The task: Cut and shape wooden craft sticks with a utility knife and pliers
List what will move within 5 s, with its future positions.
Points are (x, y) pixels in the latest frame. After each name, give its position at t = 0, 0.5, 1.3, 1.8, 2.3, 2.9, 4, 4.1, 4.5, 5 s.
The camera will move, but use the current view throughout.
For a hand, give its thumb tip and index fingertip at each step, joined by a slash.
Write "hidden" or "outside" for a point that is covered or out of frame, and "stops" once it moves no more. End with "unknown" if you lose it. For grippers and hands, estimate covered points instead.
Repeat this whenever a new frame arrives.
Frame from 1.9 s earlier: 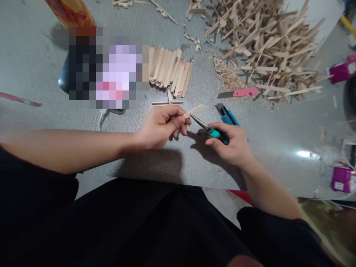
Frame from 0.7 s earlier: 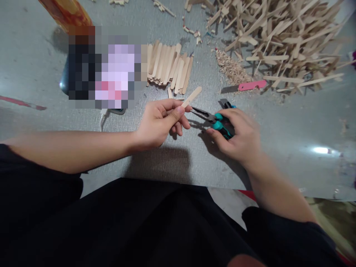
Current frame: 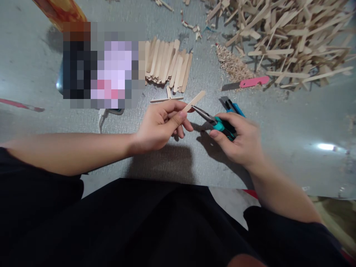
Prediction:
wooden craft stick: (190, 106) (190, 107) (190, 111) (192, 112) (186, 101) (184, 98) (171, 96) (170, 96) (171, 98) (185, 112)
teal-handled needle-nose pliers: (218, 124) (218, 123) (218, 127) (219, 129) (223, 121) (222, 117) (224, 114) (213, 115) (230, 95) (235, 102)
left hand: (200, 110)/(192, 114) (200, 114)/(195, 117) (204, 117)/(189, 127) (202, 120)/(190, 128) (198, 108)/(189, 116) (194, 100)/(189, 106) (178, 100)/(175, 113) (176, 100)/(172, 113) (177, 102)/(174, 114) (191, 116)/(185, 124)
right hand: (206, 132)/(210, 122) (205, 132)/(210, 122) (205, 132)/(210, 128) (205, 139)/(209, 137) (211, 131)/(215, 126) (217, 124)/(217, 117) (212, 139)/(205, 121) (206, 142)/(196, 121) (212, 125)/(206, 101) (214, 122)/(216, 106)

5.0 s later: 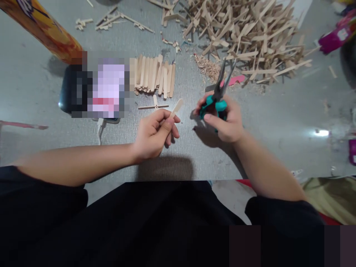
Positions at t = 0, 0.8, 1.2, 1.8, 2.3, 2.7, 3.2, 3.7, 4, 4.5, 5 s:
wooden craft stick: (174, 113) (178, 115) (178, 115) (179, 116) (180, 116) (179, 115) (178, 117) (178, 117) (179, 117) (181, 117) (181, 121)
teal-handled needle-nose pliers: (216, 100) (205, 126) (204, 126) (204, 126) (204, 127) (204, 127) (204, 129) (204, 128) (204, 127) (205, 129) (205, 131)
left hand: (178, 116)/(176, 124) (182, 117)/(180, 126) (183, 118)/(180, 126) (184, 118)/(182, 126) (187, 117)/(182, 126) (185, 117)/(181, 126) (183, 119)/(179, 125) (183, 119)/(180, 125) (184, 120)/(181, 124) (187, 120)/(180, 130) (187, 122)/(181, 131)
right hand: (201, 119)/(202, 106) (201, 132)/(200, 129) (201, 133)/(199, 130) (201, 133)/(199, 129) (200, 133)/(199, 130) (199, 132)/(197, 130) (198, 133)/(197, 132) (198, 132)/(197, 132) (199, 131)/(197, 132) (199, 133)/(200, 133) (197, 137)/(198, 137)

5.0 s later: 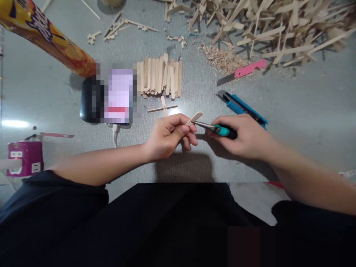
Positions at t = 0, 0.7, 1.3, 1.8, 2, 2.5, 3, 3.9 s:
wooden craft stick: (190, 122) (189, 123) (175, 106) (179, 104) (181, 105) (188, 110) (193, 115) (196, 120)
teal-handled needle-nose pliers: (219, 130) (219, 133) (232, 118) (227, 104) (225, 108) (226, 114) (225, 121) (225, 125)
left hand: (197, 123)/(192, 132) (195, 125)/(191, 131) (181, 107)/(175, 118) (182, 107)/(176, 120) (184, 108)/(178, 121) (188, 111)/(186, 120) (195, 118)/(188, 126) (196, 125)/(190, 130)
right hand: (210, 136)/(211, 136) (205, 143)/(213, 143) (220, 131)/(225, 138) (227, 113)/(222, 101) (228, 115)/(220, 104) (230, 119)/(219, 108) (222, 129)/(212, 123) (221, 133)/(211, 130)

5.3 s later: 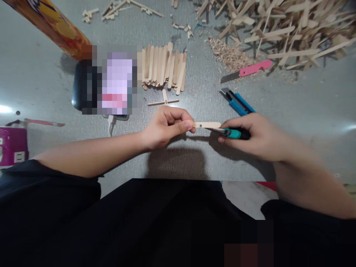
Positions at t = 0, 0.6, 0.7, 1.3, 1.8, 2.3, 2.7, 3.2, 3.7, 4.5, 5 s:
wooden craft stick: (200, 125) (196, 121) (199, 119) (196, 113) (193, 103) (197, 108) (200, 118) (201, 124) (199, 126) (199, 130) (198, 113)
teal-handled needle-nose pliers: (229, 133) (222, 137) (227, 132) (224, 125) (231, 108) (229, 116) (230, 124) (231, 130) (230, 133) (229, 138) (233, 120)
left hand: (208, 133)/(190, 134) (208, 132)/(193, 138) (207, 128)/(191, 135) (200, 116)/(186, 132) (198, 104)/(187, 121) (202, 110)/(192, 124) (202, 118)/(191, 127) (204, 124)/(191, 131) (209, 132)/(191, 132) (206, 139)/(189, 139) (201, 125)/(190, 132)
right hand: (213, 143)/(218, 144) (206, 153)/(220, 154) (206, 143)/(218, 145) (217, 131)/(219, 130) (236, 115)/(232, 99) (230, 122)/(217, 110) (227, 131)/(216, 126) (218, 140)/(219, 139) (216, 145)/(220, 145) (212, 148)/(219, 148) (221, 125)/(223, 126)

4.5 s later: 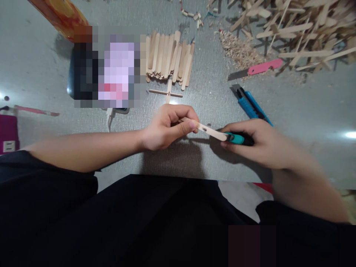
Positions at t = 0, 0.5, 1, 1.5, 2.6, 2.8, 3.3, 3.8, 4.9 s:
wooden craft stick: (204, 129) (205, 111) (206, 115) (204, 121) (205, 109) (205, 110) (204, 123) (201, 123) (199, 115)
teal-handled needle-nose pliers: (233, 138) (237, 120) (233, 125) (233, 130) (244, 118) (235, 121) (231, 131) (230, 133) (229, 126)
left hand: (211, 138)/(192, 137) (207, 124)/(193, 130) (212, 122)/(198, 130) (213, 132)/(191, 130) (209, 123)/(195, 133) (210, 122)/(197, 132) (211, 130)/(198, 133) (214, 131)/(192, 130) (208, 113)/(187, 126)
right hand: (214, 147)/(221, 148) (224, 125)/(226, 126) (218, 130)/(222, 133) (217, 138)/(220, 137) (228, 124)/(232, 126) (225, 125)/(226, 126) (217, 136)/(218, 137) (215, 139)/(218, 140) (221, 133)/(224, 132)

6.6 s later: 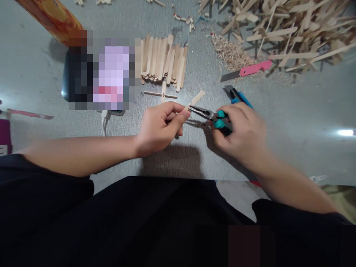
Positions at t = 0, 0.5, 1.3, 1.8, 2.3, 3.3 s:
teal-handled needle-nose pliers: (217, 119) (217, 119) (224, 111) (218, 114) (218, 116) (220, 113)
left hand: (195, 111)/(187, 118) (191, 119)/(187, 119) (198, 110)/(182, 119) (194, 118)/(184, 121) (199, 111)/(184, 119) (199, 114)/(182, 121)
right hand: (214, 127)/(214, 116) (215, 126)/(215, 117) (220, 118)/(221, 108) (215, 121)/(215, 110) (214, 124)/(215, 117) (219, 120)/(218, 106)

